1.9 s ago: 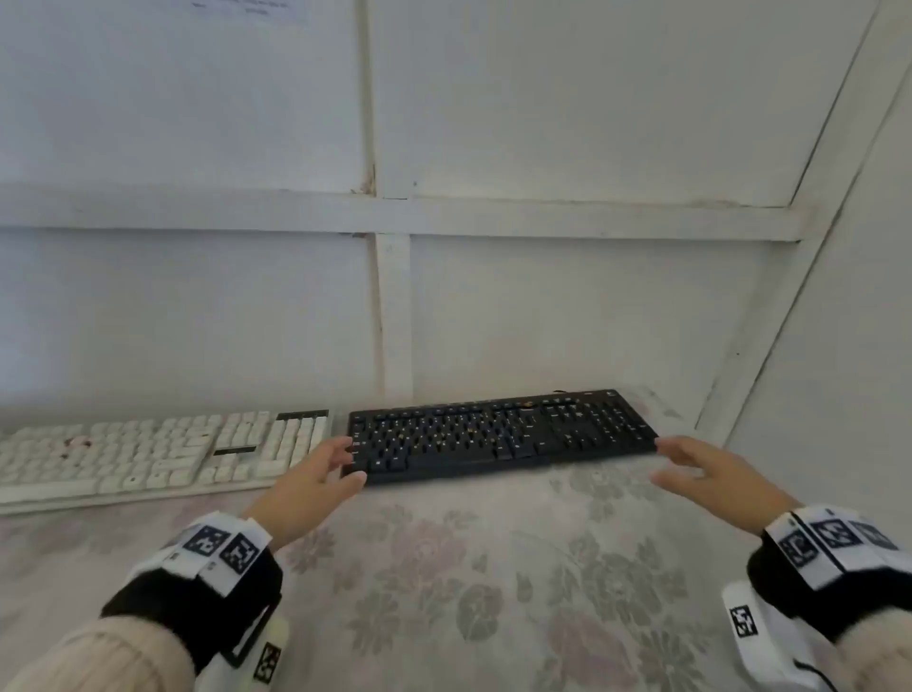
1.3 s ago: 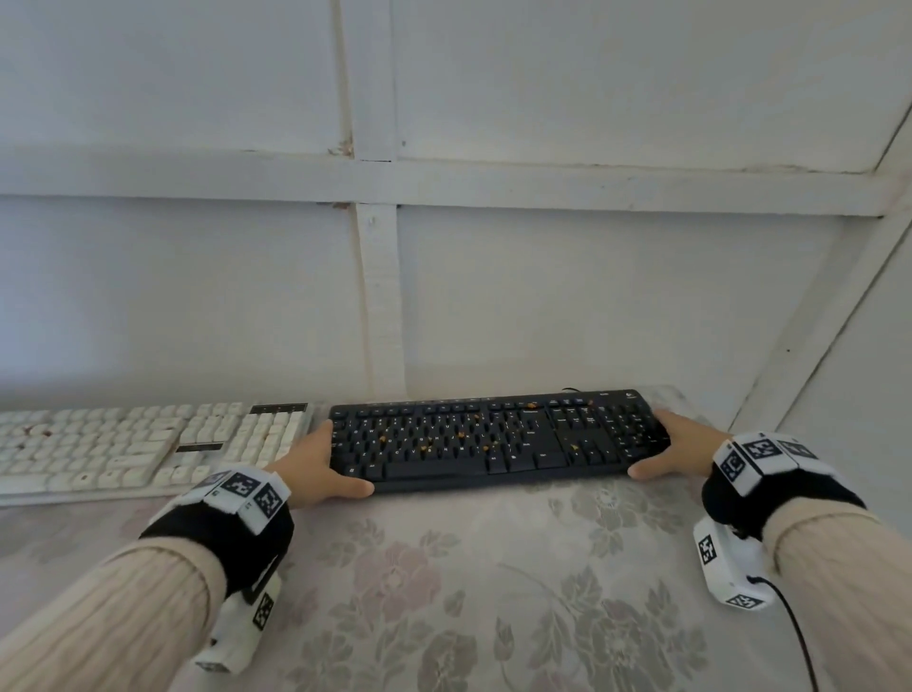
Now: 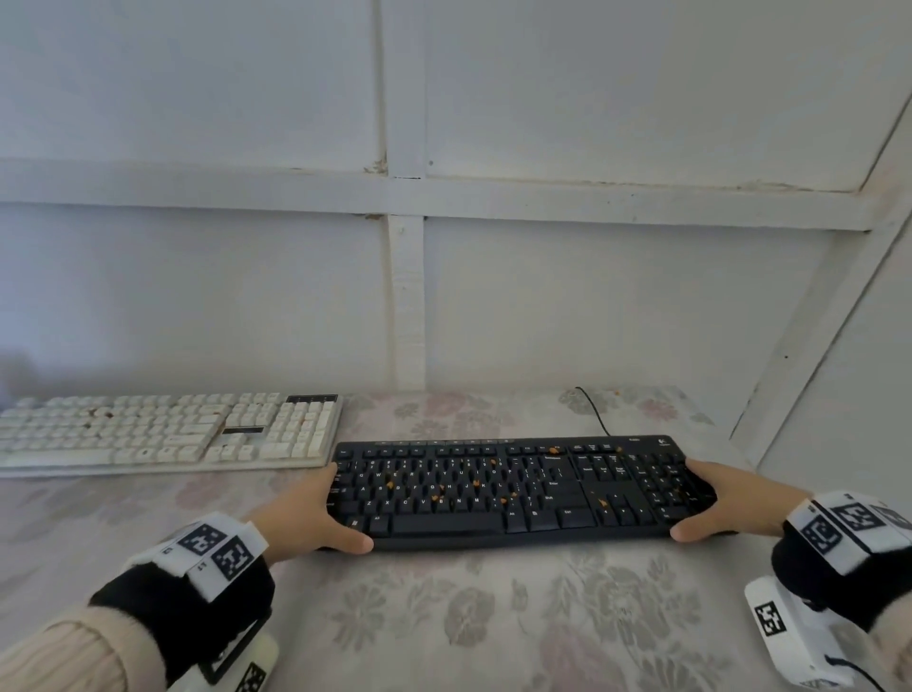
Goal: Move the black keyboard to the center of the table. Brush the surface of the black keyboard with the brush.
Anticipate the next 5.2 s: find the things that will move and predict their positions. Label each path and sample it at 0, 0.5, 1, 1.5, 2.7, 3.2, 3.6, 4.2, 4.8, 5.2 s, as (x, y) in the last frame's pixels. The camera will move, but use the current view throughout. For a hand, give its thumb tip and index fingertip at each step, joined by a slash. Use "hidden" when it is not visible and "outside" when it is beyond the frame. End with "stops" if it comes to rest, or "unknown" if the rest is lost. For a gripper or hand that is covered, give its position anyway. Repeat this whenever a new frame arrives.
black keyboard: (516, 491) (445, 552) (316, 585) (250, 594) (265, 590) stops
left hand: (374, 545)/(363, 478) (244, 652)/(270, 532) outside/(122, 551) outside/(41, 577) outside outside outside outside outside outside
right hand: (662, 539)/(660, 480) (621, 622)/(633, 511) (469, 671)/(540, 529) (391, 674)/(468, 554) (71, 557)/(167, 467) outside outside outside outside outside

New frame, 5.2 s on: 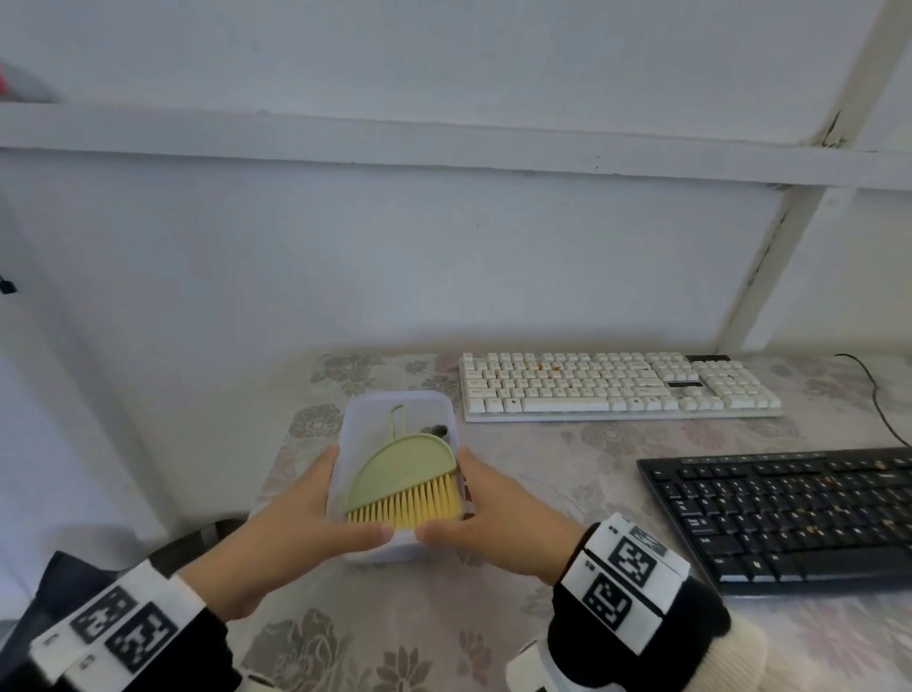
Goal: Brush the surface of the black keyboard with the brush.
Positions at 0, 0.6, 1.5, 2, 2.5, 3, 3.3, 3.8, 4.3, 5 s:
black keyboard: (819, 514) (819, 514) (819, 514) (819, 514) (819, 514) (843, 517) stops
translucent plastic container: (399, 474) (393, 520) (390, 529) (395, 489) stops
green hand brush with yellow bristles: (405, 481) (401, 532) (407, 519) (601, 434) (888, 448) outside outside outside outside outside
left hand: (401, 531)/(386, 445) (390, 600)/(368, 482) (377, 645)/(357, 475) (532, 549)/(458, 432) (740, 561)/(644, 463) (856, 619)/(675, 471) (816, 606)/(666, 465) (753, 606)/(724, 488) (770, 612)/(716, 479) (800, 619)/(715, 478)
right hand: (411, 521)/(421, 465) (410, 580)/(417, 501) (419, 459)/(416, 433) (659, 422)/(653, 382) outside outside outside outside outside outside

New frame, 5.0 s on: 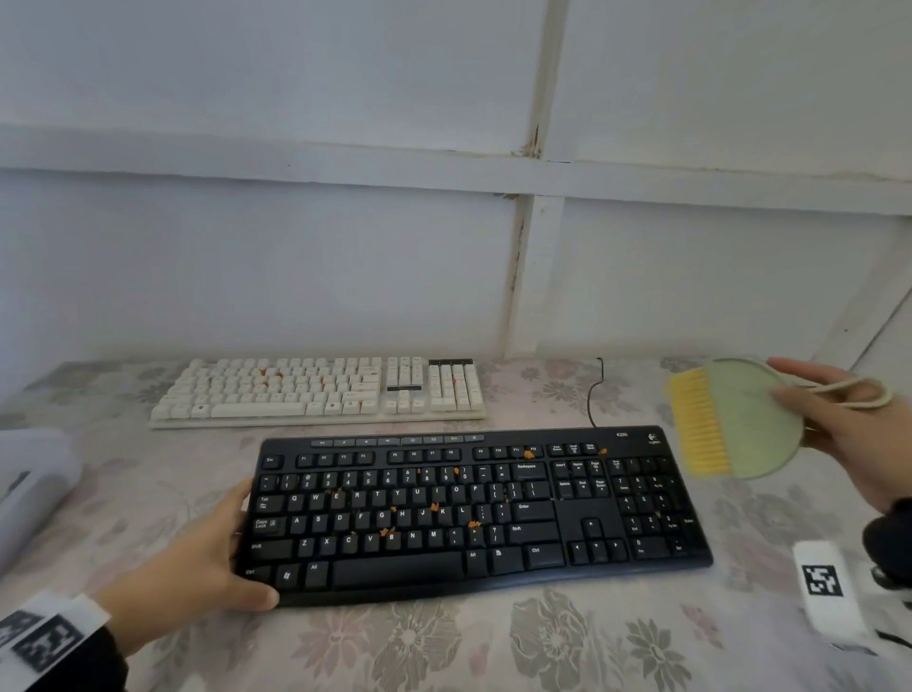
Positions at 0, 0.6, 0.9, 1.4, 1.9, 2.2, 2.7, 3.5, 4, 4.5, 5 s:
green hand brush with yellow bristles: (738, 418) (750, 508) (718, 440) (731, 445) (745, 510) (689, 422) (713, 446) (693, 470) (685, 416) (698, 480) (704, 522)
right hand: (788, 390)/(768, 361) (743, 457)/(735, 434) (737, 415)/(726, 384) (752, 421)/(735, 392) (728, 457)/(725, 432) (705, 406)/(693, 374) (727, 419)/(713, 390) (706, 448)/(695, 418) (706, 400)/(698, 365) (711, 438)/(696, 416) (705, 474)/(685, 454)

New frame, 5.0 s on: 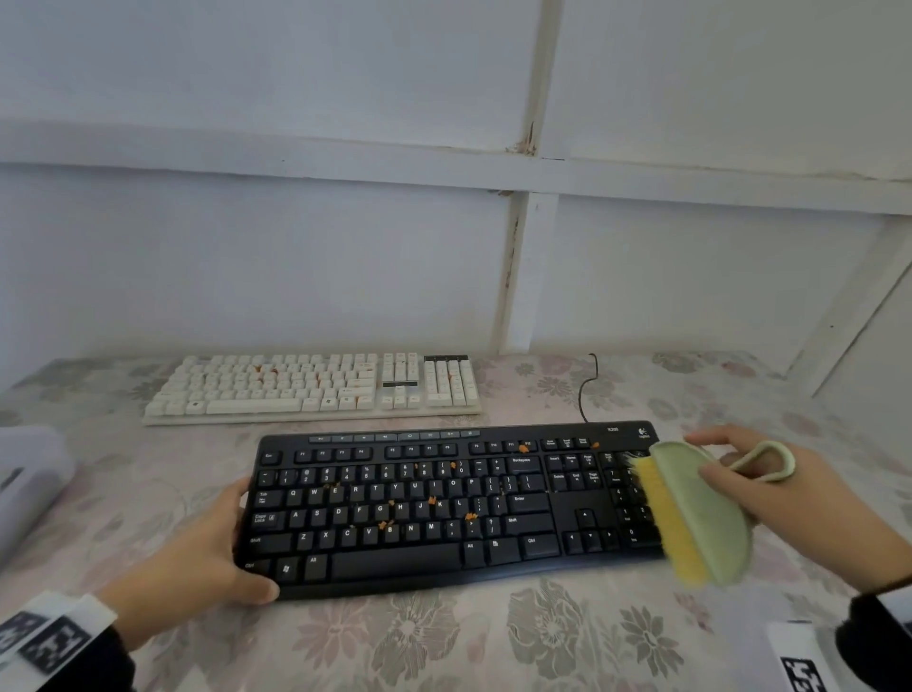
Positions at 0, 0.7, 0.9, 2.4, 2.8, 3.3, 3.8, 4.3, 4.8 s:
green hand brush with yellow bristles: (695, 511) (700, 501) (665, 423) (683, 517) (639, 433) (672, 477) (671, 525) (647, 501) (620, 436)
right hand: (697, 464)/(677, 445) (697, 444)/(683, 426) (688, 398)/(680, 371) (682, 470)/(665, 461) (663, 401)/(657, 380) (681, 417)/(667, 410) (663, 462)/(646, 455) (656, 461)/(640, 448) (635, 403)/(626, 383)

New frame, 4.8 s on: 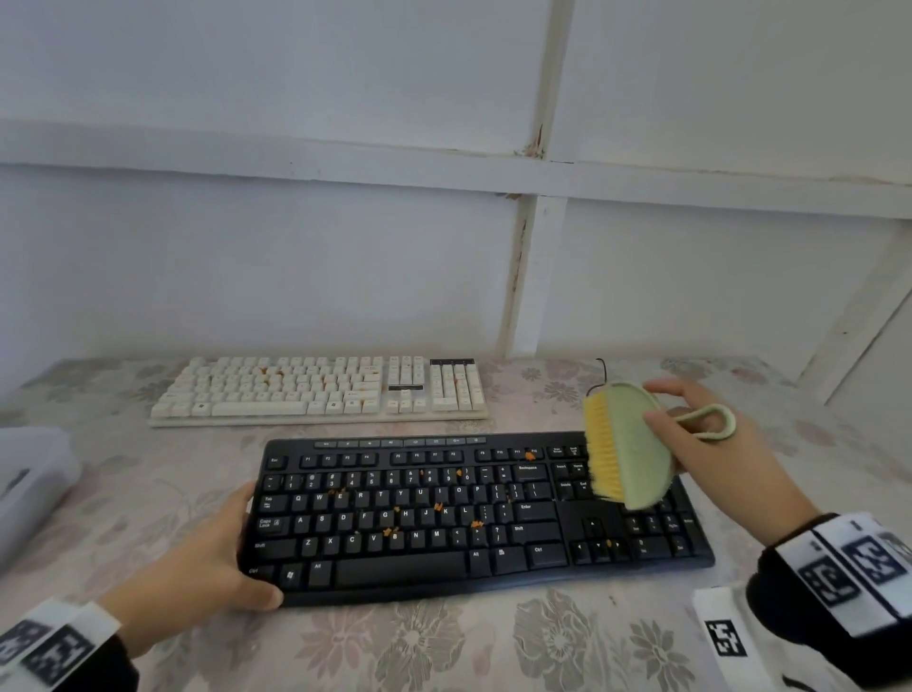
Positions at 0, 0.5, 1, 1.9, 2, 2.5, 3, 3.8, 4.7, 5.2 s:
green hand brush with yellow bristles: (630, 445) (644, 457) (655, 526) (608, 436) (605, 463) (621, 453) (639, 517) (597, 431) (595, 524) (589, 492)
right hand: (645, 412)/(636, 391) (664, 411)/(651, 393) (652, 465)/(633, 457) (627, 400)/(616, 380) (617, 423)/(605, 408) (642, 410)/(630, 394) (640, 453)/(626, 448) (618, 395)/(612, 377) (597, 470)/(587, 470) (601, 442)/(591, 432)

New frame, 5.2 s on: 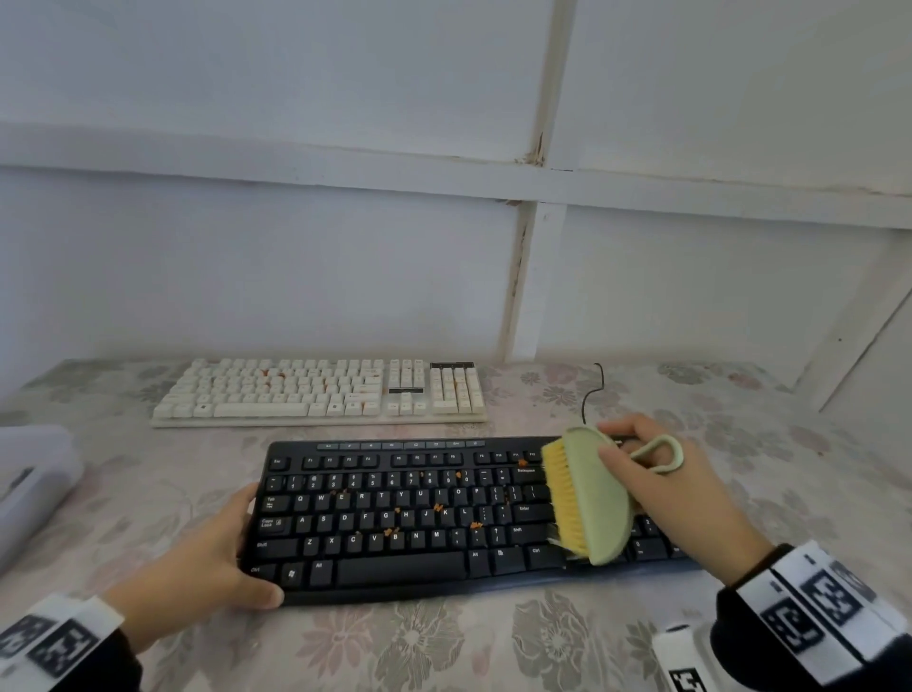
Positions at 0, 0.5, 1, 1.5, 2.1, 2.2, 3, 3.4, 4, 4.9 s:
green hand brush with yellow bristles: (587, 494) (593, 449) (584, 540) (576, 494) (586, 453) (579, 480) (553, 513) (563, 467) (557, 484) (528, 495)
right hand: (599, 444)/(589, 435) (616, 408)/(607, 392) (579, 480)/(568, 480) (584, 441)/(575, 436) (605, 405)/(594, 395) (593, 431)/(582, 421) (560, 454)/(552, 451) (582, 416)/(571, 410) (574, 427)/(562, 418) (541, 454)/(531, 441)

